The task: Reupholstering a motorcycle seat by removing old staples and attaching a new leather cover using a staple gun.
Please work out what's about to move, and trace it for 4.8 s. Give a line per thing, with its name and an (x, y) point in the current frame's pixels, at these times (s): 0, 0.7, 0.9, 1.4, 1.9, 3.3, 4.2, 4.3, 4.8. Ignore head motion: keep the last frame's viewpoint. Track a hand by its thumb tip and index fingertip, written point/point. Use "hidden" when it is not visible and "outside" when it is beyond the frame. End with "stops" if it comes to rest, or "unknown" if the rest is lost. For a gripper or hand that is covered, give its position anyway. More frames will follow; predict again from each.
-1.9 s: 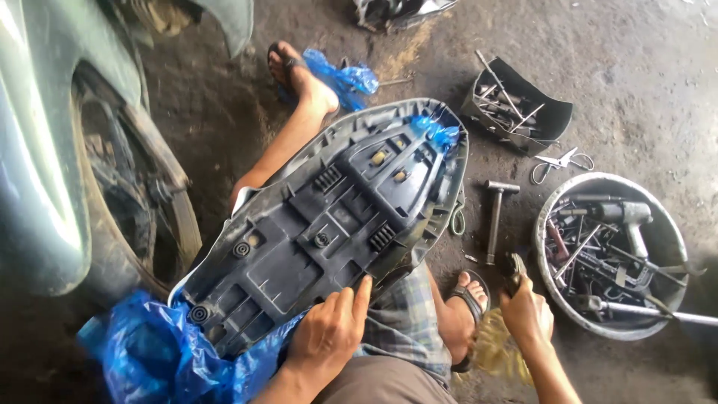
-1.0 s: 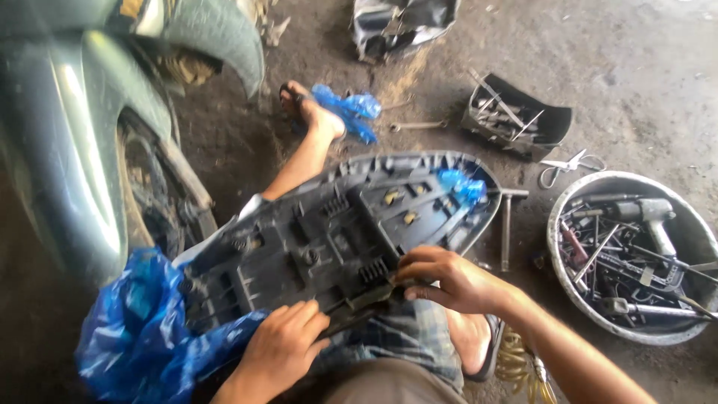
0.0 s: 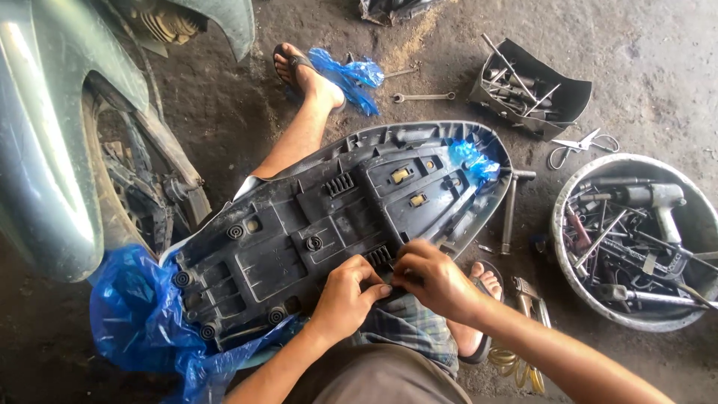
black motorcycle seat with leather cover: (331, 228) (323, 226) (323, 224) (330, 250) (329, 218) (344, 228) (328, 227) (330, 225) (330, 205)
left hand: (387, 290)/(376, 287) (382, 291)/(375, 279) (378, 306)/(385, 280) (362, 241)/(359, 202) (409, 238)/(357, 167) (392, 300)/(395, 264) (356, 234)/(345, 189) (365, 243)/(350, 184) (378, 227)/(339, 134)
right hand: (398, 283)/(400, 275) (408, 305)/(397, 281) (408, 286)/(404, 271) (388, 211)/(384, 198) (389, 134)/(402, 127) (405, 215)/(410, 209) (367, 226)/(382, 159) (369, 219)/(373, 156) (367, 166)/(360, 126)

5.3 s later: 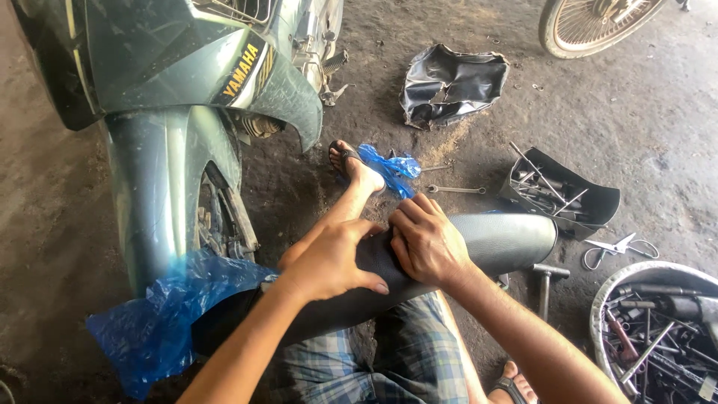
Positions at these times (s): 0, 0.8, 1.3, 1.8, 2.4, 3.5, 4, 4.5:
black motorcycle seat with leather cover: (370, 275) (364, 267) (364, 278) (369, 305) (390, 303) (372, 295) (373, 300) (377, 293)
left hand: (385, 288)/(375, 230) (402, 252)/(373, 212) (388, 258)/(380, 230) (394, 345)/(406, 279) (397, 349)/(423, 304) (404, 322)/(384, 256) (389, 325)/(384, 268) (409, 370)/(419, 315)
right hand: (394, 240)/(394, 227) (383, 211)/(391, 210) (388, 211)/(399, 222) (414, 251)/(418, 259) (485, 294)/(489, 275) (395, 255)/(396, 253) (395, 260)/(399, 260) (421, 298)/(425, 298)

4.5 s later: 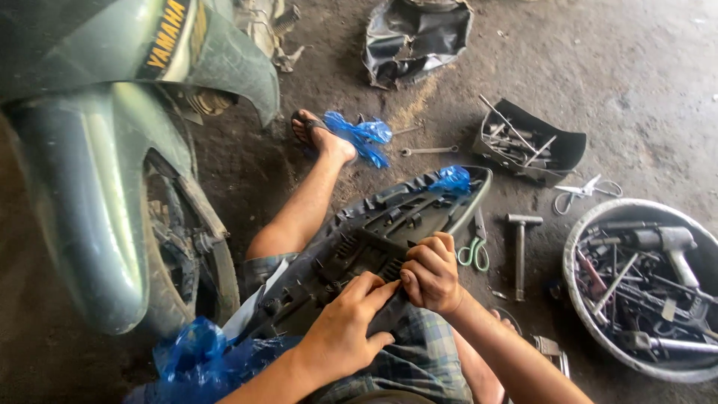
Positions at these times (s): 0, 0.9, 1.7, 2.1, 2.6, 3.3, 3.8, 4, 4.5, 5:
black motorcycle seat with leather cover: (353, 269) (366, 268) (363, 281) (355, 276) (359, 270) (358, 271) (359, 278) (359, 275) stops
pneumatic staple gun with yellow coiled hose: (550, 353) (550, 353) (550, 353) (550, 353) (542, 360) (535, 303) (473, 290) (465, 288) stops
left hand: (393, 343)/(398, 286) (406, 298)/(392, 284) (416, 346)/(426, 308) (408, 340)/(419, 305) (405, 334)/(417, 298) (416, 335)/(421, 313) (415, 335)/(417, 314) (416, 339)/(417, 320) stops
right hand: (399, 268)/(403, 267) (397, 254)/(402, 258) (447, 324)/(452, 287) (508, 290)/(510, 276) (528, 350)/(553, 343) (500, 303)/(522, 320) (454, 296)/(471, 303) (448, 294)/(466, 299) stops

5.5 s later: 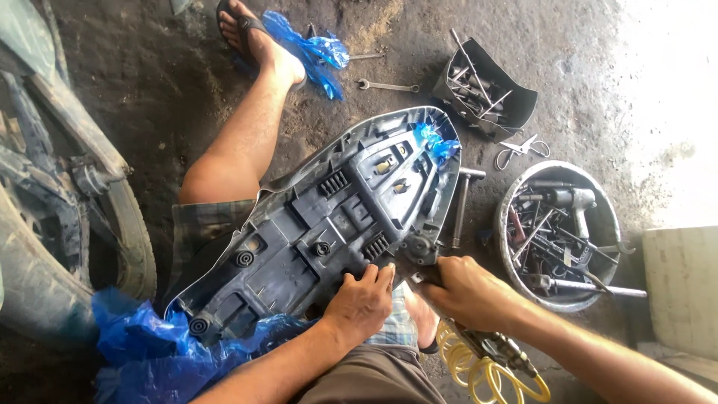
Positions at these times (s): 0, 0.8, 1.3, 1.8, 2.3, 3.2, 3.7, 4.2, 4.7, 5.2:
black motorcycle seat with leather cover: (325, 233) (324, 234) (327, 231) (328, 230) (333, 229) (338, 229) (346, 251) (364, 257) (393, 260) (392, 249)
pneumatic staple gun with yellow coiled hose: (435, 272) (435, 274) (420, 278) (432, 281) (438, 288) (426, 287) (609, 318) (534, 354) outside outside
left hand: (380, 302)/(381, 282) (379, 302)/(384, 264) (380, 297)/(376, 284) (382, 300)/(377, 275) (376, 298)/(378, 245) (372, 287)/(375, 236) (370, 333)/(372, 287) (400, 341)/(375, 330) (372, 332)/(357, 264) (372, 308)/(361, 289)
right hand: (420, 283)/(442, 292) (418, 285)/(437, 291) (407, 291)/(429, 295) (414, 290)/(433, 292) (418, 299)/(433, 301) (408, 295)/(424, 292) (524, 290)/(540, 291) (500, 334)/(506, 333) (491, 307)/(513, 304) (426, 279)/(420, 244)

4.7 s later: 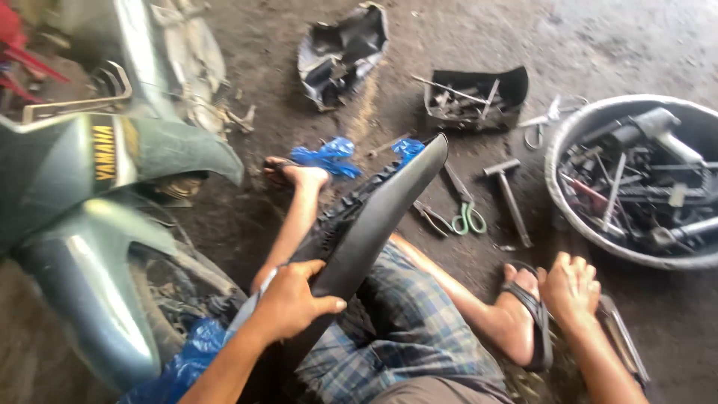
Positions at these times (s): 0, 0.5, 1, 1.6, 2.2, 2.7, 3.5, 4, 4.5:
black motorcycle seat with leather cover: (342, 252) (348, 247) (338, 260) (357, 216) (340, 235) (326, 315) (320, 255) (322, 255) (324, 249)
left hand: (339, 305)/(321, 265) (328, 287)/(335, 282) (328, 342)/(340, 319) (270, 259)/(289, 243) (370, 322)/(354, 277) (438, 378)/(414, 297) (420, 227)/(412, 211) (414, 293)/(403, 211) (428, 273)/(410, 204)
right hand: (537, 275)/(562, 263) (389, 260)/(391, 239) (375, 271)/(383, 261) (433, 233)/(423, 218) (358, 184)/(365, 190) (361, 304)/(356, 293) (443, 240)/(444, 215) (436, 232)/(445, 230) (470, 223)/(468, 216)

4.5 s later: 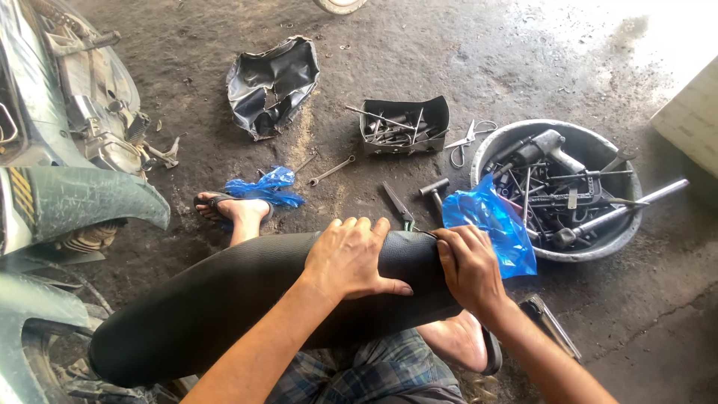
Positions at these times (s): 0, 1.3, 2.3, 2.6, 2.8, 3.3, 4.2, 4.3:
black motorcycle seat with leather cover: (297, 294) (297, 317) (293, 320) (298, 325) (300, 326) (298, 325) (307, 326) (306, 328)
left hand: (409, 298)/(378, 229) (368, 213)/(365, 219) (378, 327)/(363, 255) (358, 334)/(363, 253) (373, 341)/(357, 261) (371, 332)/(351, 265) (342, 254)/(345, 254) (360, 287)/(346, 265)
right hand: (440, 240)/(436, 233) (406, 255)/(416, 248) (371, 286)/(382, 246) (370, 291)/(385, 257) (370, 293)/(386, 257) (366, 285)/(368, 256) (363, 272)/(378, 267) (366, 272)/(381, 267)

